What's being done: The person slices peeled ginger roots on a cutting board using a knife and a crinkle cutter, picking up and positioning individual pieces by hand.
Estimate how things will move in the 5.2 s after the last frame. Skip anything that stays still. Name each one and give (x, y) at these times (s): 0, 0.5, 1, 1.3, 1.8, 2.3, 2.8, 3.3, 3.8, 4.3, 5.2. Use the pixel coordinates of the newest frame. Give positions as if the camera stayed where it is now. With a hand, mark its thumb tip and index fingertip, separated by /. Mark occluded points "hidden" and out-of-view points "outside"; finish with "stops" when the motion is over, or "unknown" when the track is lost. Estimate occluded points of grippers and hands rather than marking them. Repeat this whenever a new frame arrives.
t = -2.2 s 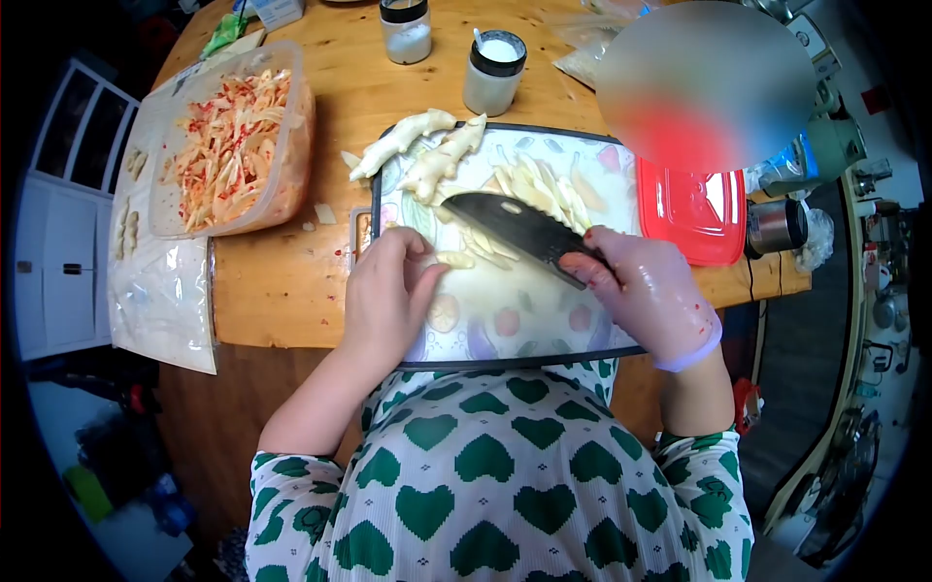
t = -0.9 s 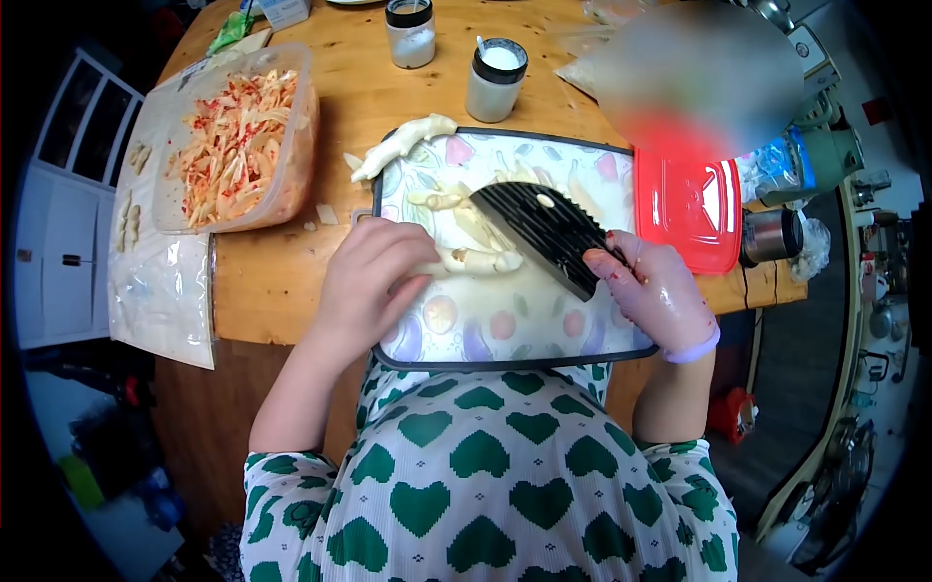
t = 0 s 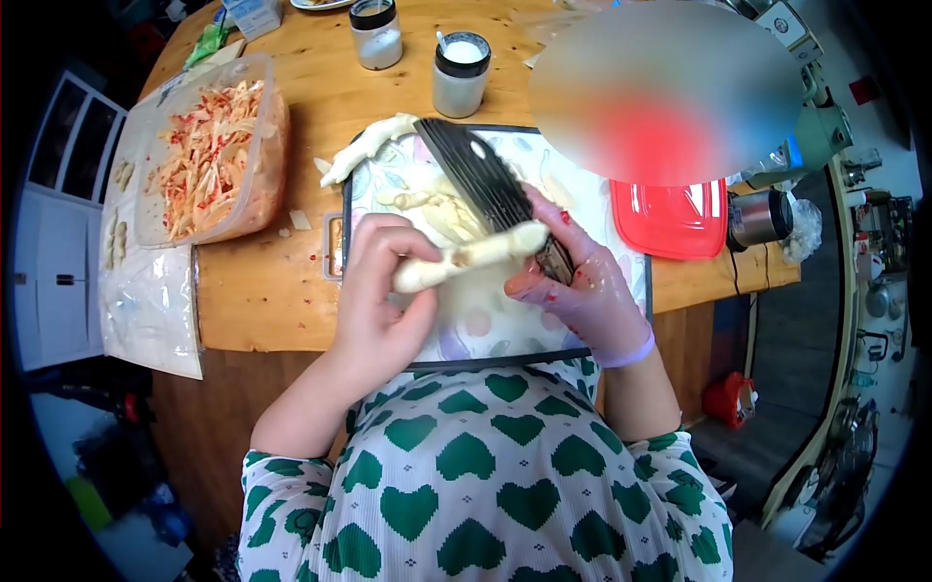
black ridged kitchen knife: (488, 185) (420, 206) (411, 222) stops
long peeled ginger root: (469, 256) (426, 229) (476, 238) (512, 253) (528, 260) (533, 262) (514, 250) (512, 257) (497, 294) (496, 296) (431, 299)
left hand: (423, 285)/(426, 260) (410, 281)/(382, 236) (446, 284)/(431, 237) (470, 279)/(464, 235) (470, 271)/(474, 256) (483, 278)/(472, 263) (468, 268)/(467, 263) (443, 251)/(423, 266) (450, 295)/(415, 317) (468, 289)/(419, 290) (288, 240)/(298, 224)
right hand: (505, 289)/(518, 198) (466, 294)/(447, 260) (497, 274)/(489, 189) (521, 291)/(514, 220) (518, 290)/(521, 243) (521, 289)/(523, 245) (508, 285)/(520, 236) (502, 290)/(502, 230) (514, 319)/(497, 249) (512, 315)/(494, 253) (451, 321)/(464, 252)

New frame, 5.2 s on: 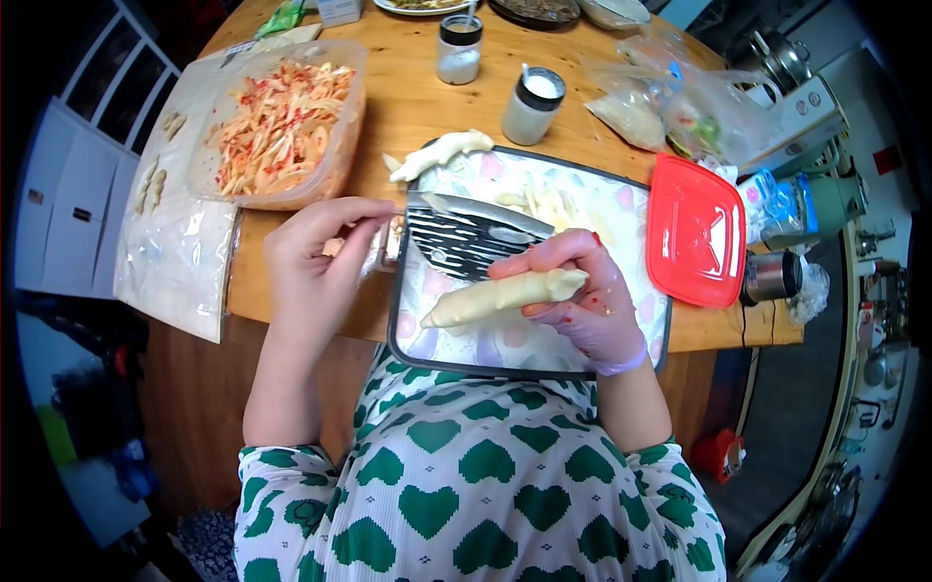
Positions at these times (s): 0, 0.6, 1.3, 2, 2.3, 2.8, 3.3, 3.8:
long peeled ginger root: (502, 297) (474, 261) (465, 234) (462, 233) (425, 235) (436, 214) (433, 220) (408, 247)
left hand: (368, 220)/(382, 207) (339, 226)/(346, 201) (370, 253)/(374, 232) (311, 242)/(329, 228) (296, 232)/(307, 205) (389, 231)/(396, 206) (391, 236)/(398, 209) (307, 206)/(297, 202)
right hand: (520, 318)/(538, 261) (507, 262)/(515, 211) (500, 216)/(505, 181) (481, 226)/(495, 177) (438, 229)/(456, 180) (411, 250)/(433, 198) (415, 249)/(433, 201) (429, 278)/(433, 221)

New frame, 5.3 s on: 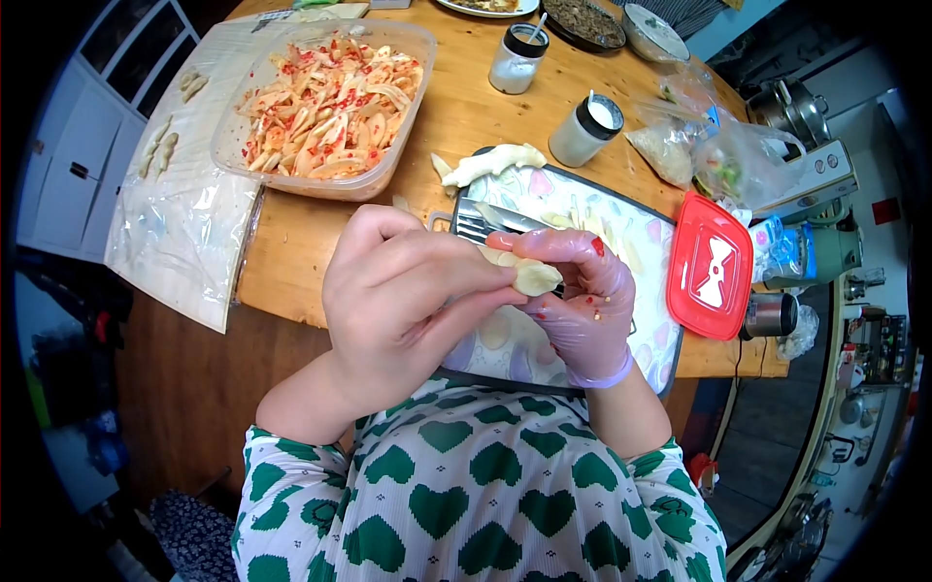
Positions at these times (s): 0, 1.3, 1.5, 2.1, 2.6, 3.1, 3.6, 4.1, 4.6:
black ridged kitchen knife: (488, 227) (488, 227) (488, 227) (552, 259) (598, 308) (627, 288) (635, 304) (587, 283) (633, 305)
long peeled ginger root: (524, 272) (516, 244) (519, 228) (458, 193) (504, 271) (560, 285) (558, 294) stops
left hand: (500, 298)/(496, 280) (505, 303)/(489, 219) (502, 274)/(497, 217) (457, 242)/(434, 184) (483, 304)/(482, 259) (531, 312)/(552, 281) (537, 315)/(557, 293) stops
right hand: (497, 296)/(508, 252) (543, 247)/(554, 204) (570, 285)/(583, 239) (580, 293)/(572, 258) (622, 330)/(616, 307) (644, 317)/(641, 298) (654, 341)/(650, 324) (611, 330)/(611, 321) (648, 342)/(647, 335)

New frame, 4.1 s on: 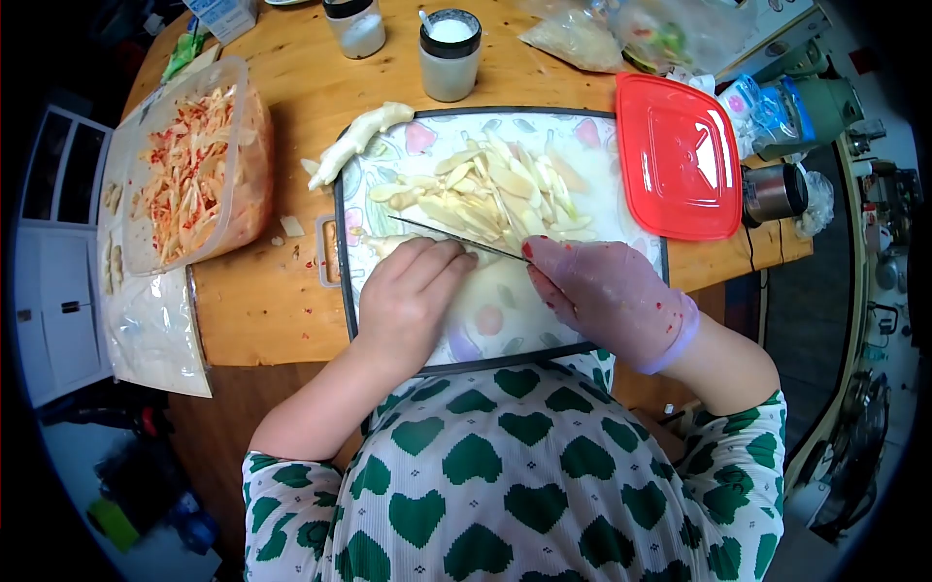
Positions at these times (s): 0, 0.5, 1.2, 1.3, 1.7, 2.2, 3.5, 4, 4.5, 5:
black ridged kitchen knife: (473, 243) (526, 257) (517, 239) (520, 239) (526, 257) (505, 245) (505, 238) (444, 234) (504, 248) (435, 230)
right hand: (546, 281)/(544, 269) (593, 287)/(592, 276) (573, 265)/(575, 259) (581, 266)/(581, 257) (595, 288)/(598, 280) (563, 271)/(570, 262) (573, 270)/(580, 265) (506, 263)/(510, 252) (574, 279)/(577, 271) (500, 265)/(501, 248)

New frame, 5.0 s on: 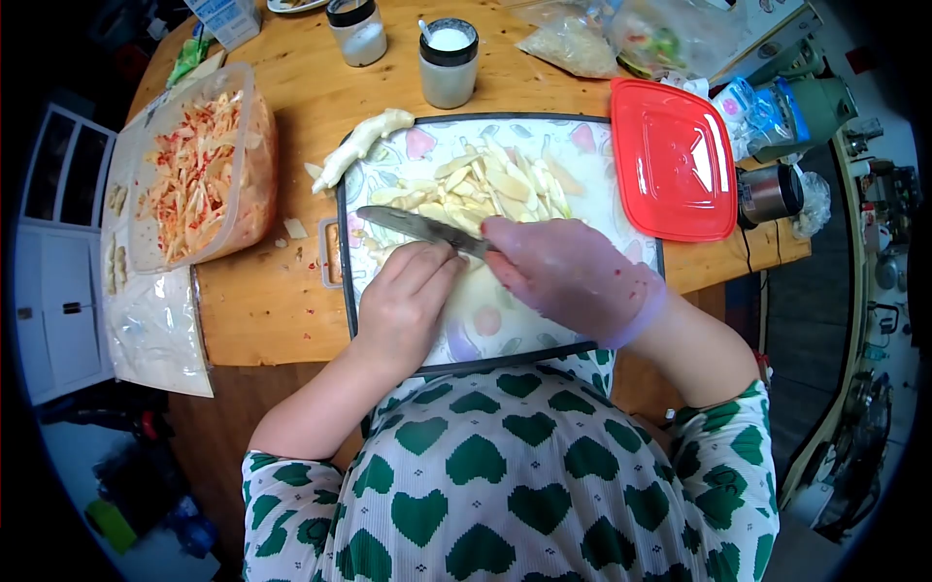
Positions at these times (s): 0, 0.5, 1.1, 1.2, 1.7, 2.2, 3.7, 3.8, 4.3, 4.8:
black ridged kitchen knife: (434, 231) (503, 242) (428, 233) (453, 239) (516, 258) (422, 238) (468, 233) (433, 228) (493, 240) (427, 225)
right hand: (497, 265)/(499, 249) (572, 273)/(581, 270) (489, 264)/(496, 251) (515, 269)/(525, 258) (582, 288)/(588, 282) (484, 268)/(488, 256) (527, 261)/(536, 256) (490, 257)/(503, 251) (564, 273)/(575, 270) (486, 258)/(498, 247)

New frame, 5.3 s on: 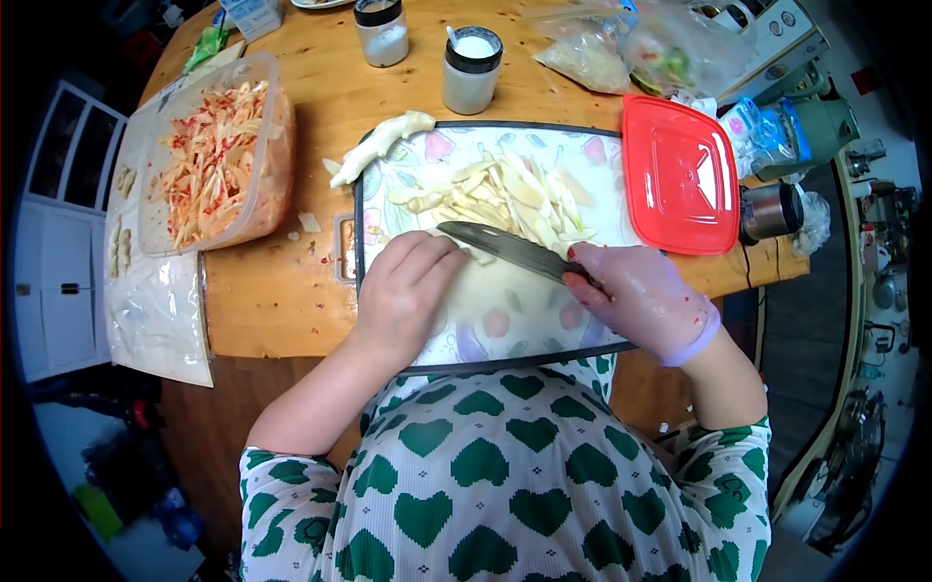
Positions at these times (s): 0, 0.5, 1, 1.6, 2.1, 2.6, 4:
black ridged kitchen knife: (518, 253) (521, 257) (510, 244) (492, 246) (511, 256) (517, 261) (500, 259)
long peeled ginger root: (472, 253) (470, 254) (467, 254) (467, 257) (464, 257) (459, 257) (449, 257)
right hand: (573, 274)/(582, 275) (575, 289)/(587, 289) (561, 272)/(576, 275) (554, 274)/(564, 275) (568, 285)/(578, 285) (575, 290)/(587, 288) (561, 290)/(578, 286)

